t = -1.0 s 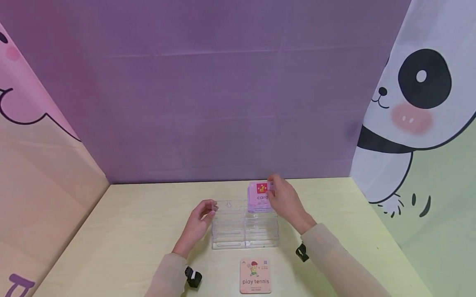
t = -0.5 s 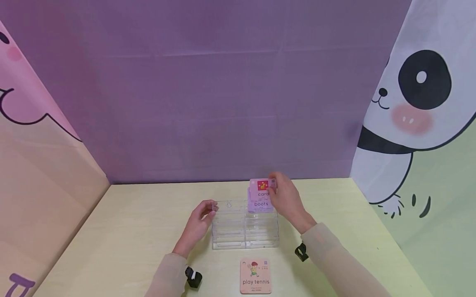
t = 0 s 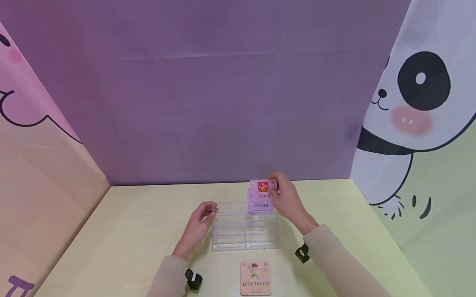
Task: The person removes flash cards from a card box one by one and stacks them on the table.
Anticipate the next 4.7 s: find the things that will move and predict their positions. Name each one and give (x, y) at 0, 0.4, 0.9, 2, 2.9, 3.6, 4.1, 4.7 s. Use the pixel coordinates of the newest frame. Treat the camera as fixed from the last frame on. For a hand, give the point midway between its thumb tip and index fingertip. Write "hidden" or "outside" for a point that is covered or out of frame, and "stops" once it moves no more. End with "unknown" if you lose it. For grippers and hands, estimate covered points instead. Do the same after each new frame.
pink flash card labeled 'card': (263, 193) (264, 193) (264, 195) (262, 199) (260, 205) (259, 211) (260, 217) (262, 228)
right hand: (262, 184) (262, 185) (263, 186) (262, 190) (260, 196) (259, 201) (261, 207) (262, 216)

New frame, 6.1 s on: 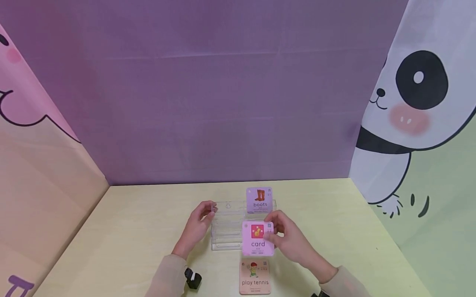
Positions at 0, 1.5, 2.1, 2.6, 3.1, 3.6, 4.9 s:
pink flash card labeled 'card': (257, 238) (256, 259) (255, 269) (254, 271) (254, 275) stops
right hand: (258, 226) (254, 245) (252, 253) (251, 257) (251, 260) stops

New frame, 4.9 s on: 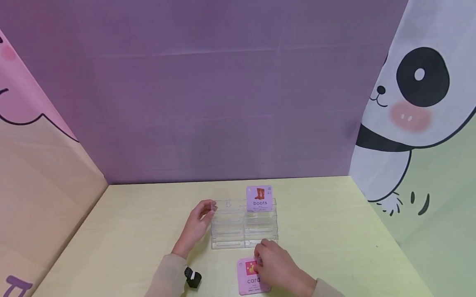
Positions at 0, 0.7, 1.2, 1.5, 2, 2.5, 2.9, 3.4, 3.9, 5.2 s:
right hand: (249, 261) (254, 239) (258, 228) (260, 220) (260, 210) (259, 201) (259, 194) (259, 187) (256, 183) (255, 191)

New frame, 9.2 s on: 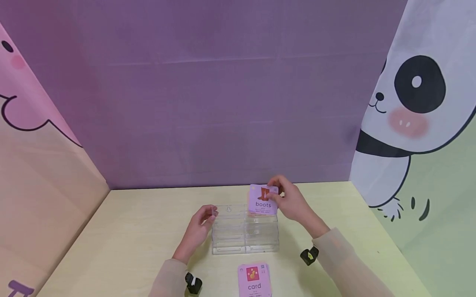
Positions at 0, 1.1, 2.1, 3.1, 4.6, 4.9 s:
purple flash card labeled 'boots': (263, 200) (261, 202) (259, 216) (260, 227) (258, 246) (258, 252)
right hand: (261, 190) (260, 193) (257, 205) (258, 214) (255, 232) (255, 237)

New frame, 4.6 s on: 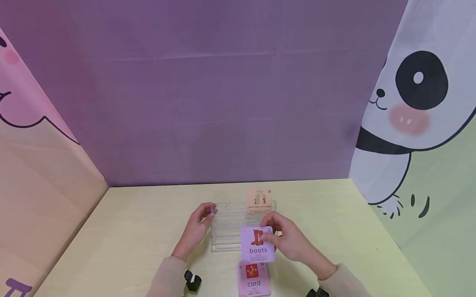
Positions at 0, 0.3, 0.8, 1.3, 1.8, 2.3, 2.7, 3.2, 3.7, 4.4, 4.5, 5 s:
purple flash card labeled 'boots': (257, 244) (257, 249) (256, 256) (255, 262) (254, 266) (254, 271) (253, 275) (253, 277) stops
right hand: (254, 230) (254, 235) (252, 241) (251, 247) (250, 250) (249, 254) (248, 258) (248, 260) stops

